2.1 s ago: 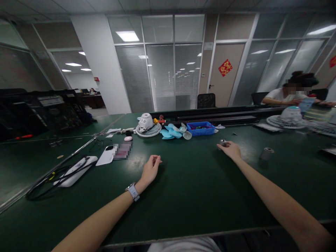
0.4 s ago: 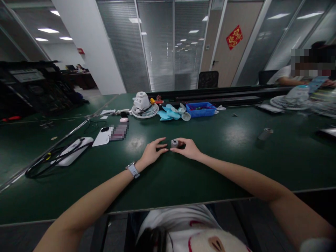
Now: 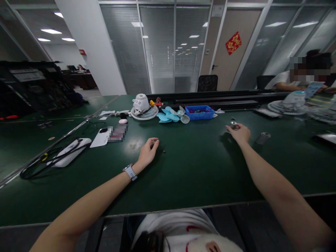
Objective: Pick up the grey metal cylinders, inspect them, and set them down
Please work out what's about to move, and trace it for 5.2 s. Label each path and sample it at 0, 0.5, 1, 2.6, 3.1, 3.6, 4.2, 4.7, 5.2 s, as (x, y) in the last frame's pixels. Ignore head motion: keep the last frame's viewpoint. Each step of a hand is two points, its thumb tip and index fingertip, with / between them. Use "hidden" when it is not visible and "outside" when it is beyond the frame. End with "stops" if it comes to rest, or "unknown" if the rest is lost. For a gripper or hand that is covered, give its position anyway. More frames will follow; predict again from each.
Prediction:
grey metal cylinder: (233, 125) (233, 128) (233, 128) (229, 123) (171, 148) (171, 147) (227, 124) (230, 127) (230, 127)
left hand: (158, 141)/(158, 139) (152, 138)/(152, 139) (152, 138)/(152, 140) (154, 140)/(153, 140) (170, 147)/(173, 143) (165, 143)/(161, 134) (155, 139)/(156, 139) (153, 138)/(153, 140) (153, 139)/(153, 141)
right hand: (227, 125)/(232, 124) (188, 133)/(187, 128) (172, 144)/(171, 144) (220, 125)/(226, 124) (169, 154)/(169, 147) (168, 155)/(168, 146) (221, 125)/(226, 122) (208, 127)/(216, 117) (165, 164)/(158, 156)

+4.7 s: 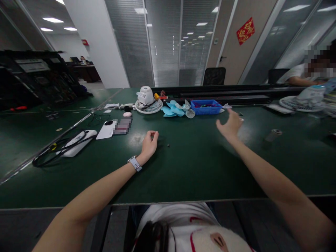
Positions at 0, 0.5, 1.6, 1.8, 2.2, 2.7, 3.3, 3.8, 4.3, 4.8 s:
grey metal cylinder: (239, 122) (239, 122) (239, 122) (239, 122) (239, 122) (239, 124) (178, 138) (177, 141) (176, 140) (242, 120)
left hand: (157, 132)/(157, 134) (158, 133)/(158, 134) (159, 134)/(158, 135) (159, 134)/(158, 135) (159, 134)/(158, 135) (159, 134)/(158, 135) (172, 140)/(174, 134) (177, 136)/(178, 137) (170, 142)/(171, 141) (167, 135)/(169, 137)
right hand: (215, 122)/(224, 112) (170, 158)/(163, 150) (243, 117)/(240, 114) (243, 117)/(239, 115) (236, 120)/(245, 116) (234, 123)/(240, 121) (175, 144)/(175, 136) (174, 147)/(174, 139) (174, 148)/(173, 139) (235, 121)/(242, 117)

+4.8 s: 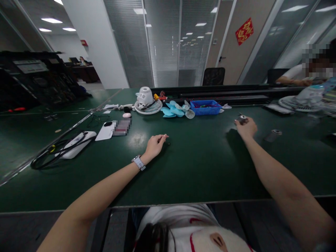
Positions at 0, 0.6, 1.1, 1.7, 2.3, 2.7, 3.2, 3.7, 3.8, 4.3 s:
grey metal cylinder: (242, 120) (240, 124) (240, 124) (240, 124) (240, 124) (241, 123) (190, 130) (179, 142) stops
left hand: (167, 136)/(169, 138) (156, 130)/(157, 133) (157, 131)/(158, 134) (159, 131)/(159, 134) (158, 132)/(158, 134) (155, 131)/(155, 133) (162, 132)/(162, 133) (179, 137)/(180, 136) (177, 134)/(177, 133) (168, 145)/(167, 143)
right hand: (234, 121)/(242, 118) (187, 135)/(183, 131) (181, 139)/(176, 138) (243, 118)/(242, 116) (241, 120)/(244, 117) (236, 125)/(242, 124) (187, 134)/(189, 129) (176, 148)/(176, 142) stops

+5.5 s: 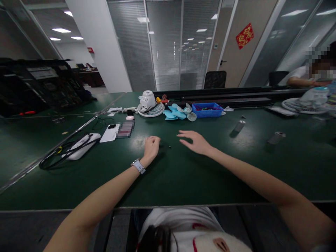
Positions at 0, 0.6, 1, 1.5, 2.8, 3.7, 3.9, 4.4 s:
grey metal cylinder: (240, 126) (240, 126) (240, 126) (240, 126) (242, 124) (180, 143) stops
right hand: (185, 139)/(181, 134) (205, 125)/(202, 123) (244, 120)/(242, 118) (245, 121)/(242, 119) (235, 127)/(245, 124) (178, 150)/(177, 141) stops

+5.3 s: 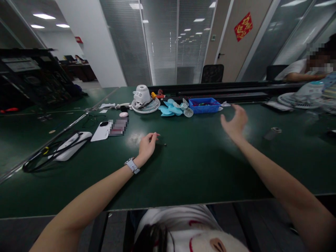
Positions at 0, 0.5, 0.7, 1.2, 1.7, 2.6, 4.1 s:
grey metal cylinder: (219, 128) (241, 122) (241, 122) (241, 122) (241, 122) (242, 121) (174, 140)
left hand: (157, 133)/(160, 135) (156, 133)/(159, 136) (156, 133)/(159, 137) (157, 133)/(159, 138) (157, 134)/(160, 138) (157, 134)/(160, 138) (172, 134)/(168, 127)
right hand: (219, 119)/(228, 109) (169, 139)/(167, 139) (212, 112)/(211, 111) (247, 115)/(248, 114) (244, 115)/(245, 114) (237, 121)/(246, 116) (172, 147)/(171, 139)

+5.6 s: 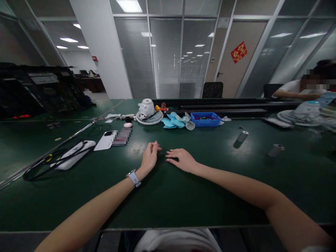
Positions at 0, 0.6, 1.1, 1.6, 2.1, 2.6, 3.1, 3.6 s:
grey metal cylinder: (243, 137) (243, 137) (243, 137) (243, 137) (243, 135) (243, 135) (179, 151) (176, 153)
left hand: (156, 142)/(158, 146) (158, 143)/(159, 147) (158, 143)/(159, 147) (159, 144)/(159, 147) (160, 144)/(160, 152) (158, 147)/(161, 153) (171, 151)/(172, 154) (176, 146)/(170, 142)
right hand: (167, 160)/(164, 157) (240, 126)/(242, 125) (246, 130)/(247, 130) (245, 131)/(246, 132) (238, 137)/(245, 130) (238, 137)/(245, 133) (178, 158)/(176, 148) (175, 160)/(174, 150)

